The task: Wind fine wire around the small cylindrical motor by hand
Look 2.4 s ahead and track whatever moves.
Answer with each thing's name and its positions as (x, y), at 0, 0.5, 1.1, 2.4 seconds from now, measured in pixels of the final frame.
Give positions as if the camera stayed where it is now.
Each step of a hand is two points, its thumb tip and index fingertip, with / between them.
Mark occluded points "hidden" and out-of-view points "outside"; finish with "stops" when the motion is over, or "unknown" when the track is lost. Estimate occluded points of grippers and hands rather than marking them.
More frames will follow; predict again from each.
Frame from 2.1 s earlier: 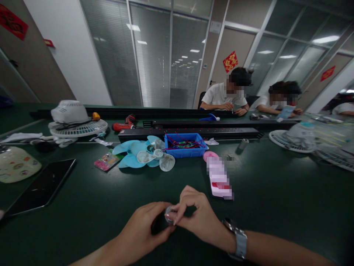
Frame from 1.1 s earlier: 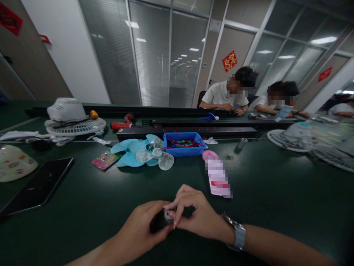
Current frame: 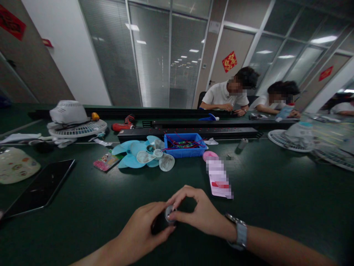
right hand: (169, 220)/(172, 211) (169, 216)/(171, 216) (182, 192)/(181, 190) (168, 216)/(172, 218)

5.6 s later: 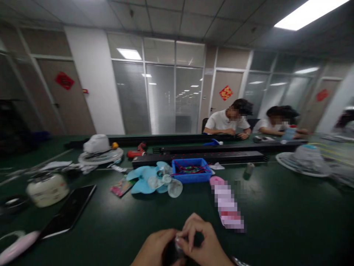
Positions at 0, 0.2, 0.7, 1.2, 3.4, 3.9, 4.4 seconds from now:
left hand: (177, 265)/(182, 252) (147, 241)/(159, 215) (86, 199)/(76, 199) (106, 195)/(99, 184) (114, 191)/(108, 180) (160, 228)/(161, 214) outside/(189, 242)

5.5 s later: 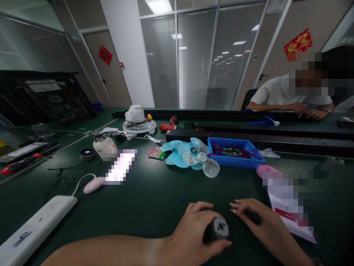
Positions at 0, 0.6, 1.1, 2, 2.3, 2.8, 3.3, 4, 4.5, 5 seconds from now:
left hand: (230, 252)/(226, 226) (227, 247)/(224, 219) (222, 240)/(225, 222) (224, 244)/(229, 226) (223, 243)/(230, 229) (224, 247)/(231, 230) (225, 247)/(231, 231) (225, 248)/(231, 229) (224, 246)/(231, 231) (225, 249)/(231, 229)
right hand: (235, 211)/(237, 215) (235, 212)/(237, 214) (227, 234)/(230, 247) (225, 231)/(227, 243) (226, 231)/(229, 245) (219, 233)/(238, 244) (226, 236)/(242, 252) (221, 232)/(243, 245) (226, 236)/(248, 253) (219, 233)/(242, 242)

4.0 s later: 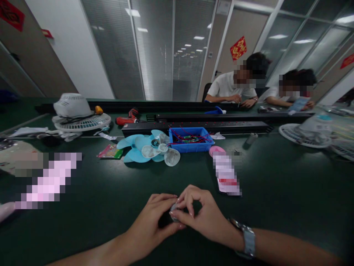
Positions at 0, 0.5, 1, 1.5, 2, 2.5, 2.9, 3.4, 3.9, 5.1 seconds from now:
right hand: (174, 214)/(191, 217) (177, 216)/(193, 223) (171, 216)/(190, 216) (177, 214)/(191, 222) (174, 213)/(191, 218) (175, 215)/(192, 218) (174, 214)/(192, 216) (174, 214)/(190, 217) (191, 188)/(193, 191) (174, 211)/(182, 217)

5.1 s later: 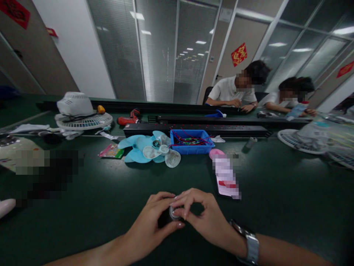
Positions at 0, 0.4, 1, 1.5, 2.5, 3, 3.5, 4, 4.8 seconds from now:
right hand: (175, 212)/(183, 218) (173, 214)/(179, 217) (170, 216)/(184, 216) (177, 216)/(181, 220) (174, 216)/(187, 217) (172, 218)/(181, 217) (172, 219)/(186, 217) (172, 216)/(184, 216) (178, 213)/(187, 228)

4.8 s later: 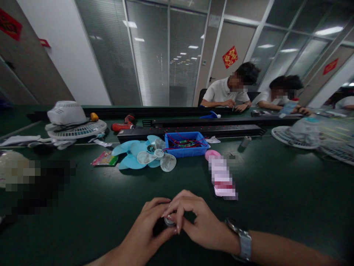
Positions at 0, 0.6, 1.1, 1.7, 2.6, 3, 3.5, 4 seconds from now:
left hand: (174, 227)/(179, 217) (175, 227)/(180, 213) (173, 228)/(179, 210) (173, 228)/(180, 212) (174, 228)/(179, 213) (175, 228)/(180, 210) (173, 224)/(177, 207) (173, 223)/(177, 207)
right hand: (172, 220)/(181, 235) (168, 219)/(183, 229) (167, 219)/(184, 225) (169, 219)/(184, 225) (169, 218)/(184, 226) (176, 203)/(188, 210) (186, 194)/(192, 197) (185, 192)/(194, 200)

